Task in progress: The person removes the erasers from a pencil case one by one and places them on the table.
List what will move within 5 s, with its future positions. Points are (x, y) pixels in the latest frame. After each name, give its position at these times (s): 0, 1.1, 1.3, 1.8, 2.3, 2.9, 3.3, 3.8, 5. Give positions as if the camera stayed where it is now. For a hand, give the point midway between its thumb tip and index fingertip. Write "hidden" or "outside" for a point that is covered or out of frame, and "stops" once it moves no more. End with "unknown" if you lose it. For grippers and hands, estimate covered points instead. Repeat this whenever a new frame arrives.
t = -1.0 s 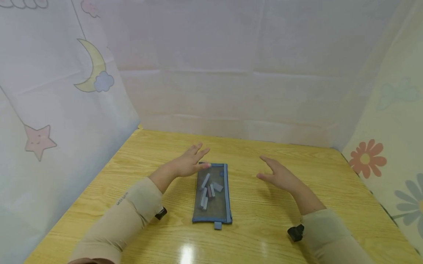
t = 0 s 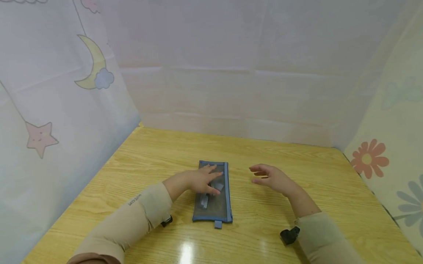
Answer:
right hand: (255, 175) (245, 188) (241, 190) (237, 200) (235, 209) (233, 210) (236, 205) stops

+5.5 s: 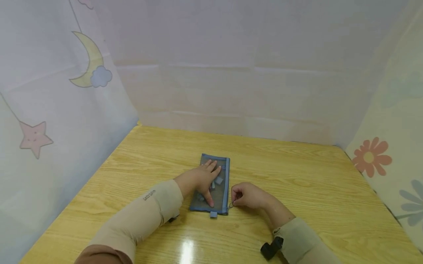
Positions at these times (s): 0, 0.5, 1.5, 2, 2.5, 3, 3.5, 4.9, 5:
right hand: (238, 205) (237, 202) (238, 198) (238, 201) (237, 202) (236, 200) (237, 195) (238, 187) (238, 186)

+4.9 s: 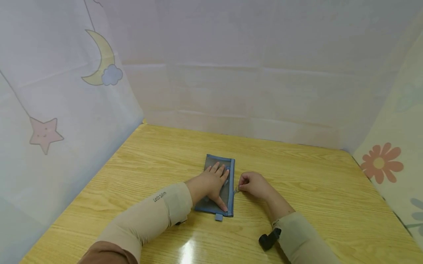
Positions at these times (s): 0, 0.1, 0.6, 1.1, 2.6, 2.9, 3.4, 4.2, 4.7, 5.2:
right hand: (244, 188) (244, 188) (245, 185) (245, 183) (247, 185) (247, 187) (247, 187) (248, 182) (247, 179) (247, 178)

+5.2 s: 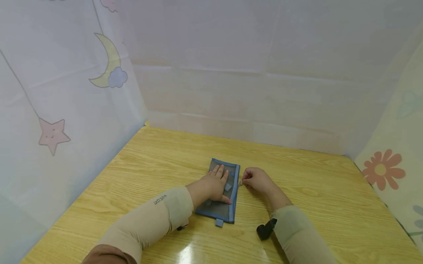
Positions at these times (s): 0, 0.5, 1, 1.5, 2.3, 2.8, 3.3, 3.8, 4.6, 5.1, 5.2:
right hand: (248, 182) (248, 180) (248, 179) (248, 179) (248, 177) (249, 178) (249, 178) (250, 177) (251, 173) stops

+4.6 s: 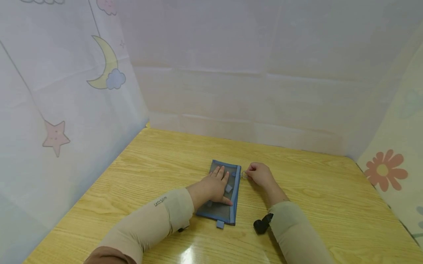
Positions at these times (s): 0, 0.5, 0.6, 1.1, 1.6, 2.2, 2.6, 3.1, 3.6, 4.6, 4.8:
right hand: (252, 174) (252, 173) (252, 173) (252, 171) (252, 169) (253, 167) (253, 165) (253, 165) (254, 166) stops

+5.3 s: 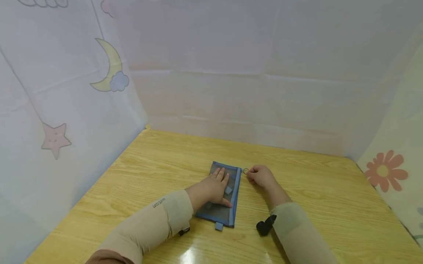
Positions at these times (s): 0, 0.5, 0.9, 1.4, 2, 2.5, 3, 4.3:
blue mesh zipper pencil case: (221, 194) (221, 194) (222, 194) (221, 193) (221, 193) (220, 191) (221, 190) (221, 185)
right hand: (253, 176) (247, 182) (244, 184) (241, 184) (241, 180) (240, 175) stops

